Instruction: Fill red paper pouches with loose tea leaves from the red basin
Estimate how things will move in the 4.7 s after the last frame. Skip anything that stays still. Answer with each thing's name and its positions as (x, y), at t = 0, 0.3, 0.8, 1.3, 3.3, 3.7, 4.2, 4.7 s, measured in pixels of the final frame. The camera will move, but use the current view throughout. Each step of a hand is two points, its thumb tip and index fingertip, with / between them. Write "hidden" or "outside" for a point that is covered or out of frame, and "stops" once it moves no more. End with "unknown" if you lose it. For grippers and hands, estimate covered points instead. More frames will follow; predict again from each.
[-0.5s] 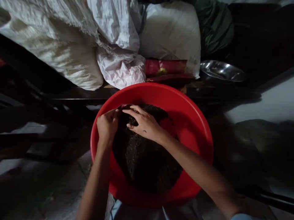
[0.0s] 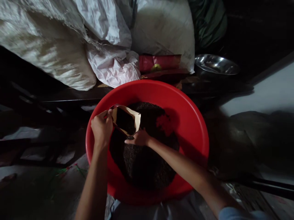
red paper pouch with tan lining: (126, 120) (126, 122) (125, 121) (124, 122) (119, 113) (120, 114) (122, 116) (124, 115)
left hand: (112, 110)/(112, 119) (112, 111)/(111, 120) (112, 110)/(111, 120) (109, 112)/(108, 123) (109, 120)/(116, 112) (110, 120)/(115, 114) (111, 121)/(116, 115) (113, 121)/(119, 116)
right hand: (127, 141)/(129, 135) (122, 166)/(122, 151) (132, 174)/(128, 158) (132, 157)/(127, 147) unknown

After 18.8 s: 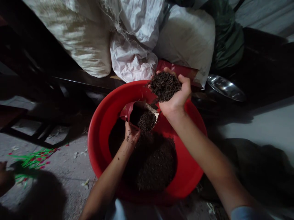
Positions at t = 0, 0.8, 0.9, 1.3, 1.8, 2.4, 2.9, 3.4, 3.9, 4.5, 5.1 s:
red paper pouch with tan lining: (139, 117) (140, 117) (140, 118) (139, 117) (139, 118) (141, 121) (160, 114) (158, 115) (159, 118) stops
left hand: (128, 114)/(136, 110) (129, 114)/(136, 110) (129, 114)/(136, 110) (129, 113)/(137, 110) (129, 113)/(137, 110) (128, 116)/(134, 114) (145, 110)/(141, 99) (143, 103)/(139, 108) (143, 105)/(139, 110) (147, 104)/(146, 104) (150, 113)/(148, 112)
right hand: (180, 76)/(166, 70) (180, 74)/(165, 73) (179, 75)/(164, 73) (174, 77)/(160, 76) (155, 87)/(146, 90) (158, 112)/(158, 120) (171, 115)/(170, 118) (177, 112)/(179, 119) (177, 112)/(181, 119) (161, 118)/(160, 113) (164, 116)/(167, 111)

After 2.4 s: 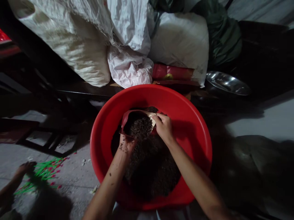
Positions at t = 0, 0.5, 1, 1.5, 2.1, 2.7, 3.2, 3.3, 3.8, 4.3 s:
red paper pouch with tan lining: (139, 125) (157, 116) (154, 118) (156, 120) (153, 120) (155, 121) (156, 123) (155, 123) (156, 123) (147, 123)
left hand: (126, 120)/(133, 118) (140, 114)/(137, 104) (139, 107)/(135, 113) (139, 109)/(136, 114) (143, 108)/(143, 108) (147, 116)/(145, 115) (144, 116)/(144, 117) (148, 118)/(148, 117) (151, 116)/(154, 117) (141, 116)/(142, 117)
right hand: (154, 115)/(155, 122) (168, 116)/(167, 120) (173, 113)/(176, 120) (174, 113)/(178, 120) (156, 120)/(155, 116) (162, 118)/(164, 113) (167, 118)/(169, 118) (162, 121)/(164, 115) (162, 118)/(160, 119) (153, 118)/(152, 119)

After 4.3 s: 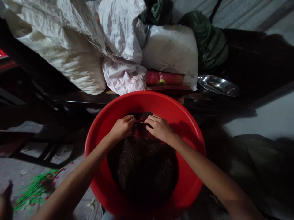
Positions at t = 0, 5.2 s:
right hand: (147, 124)/(146, 125) (142, 155)/(142, 158)

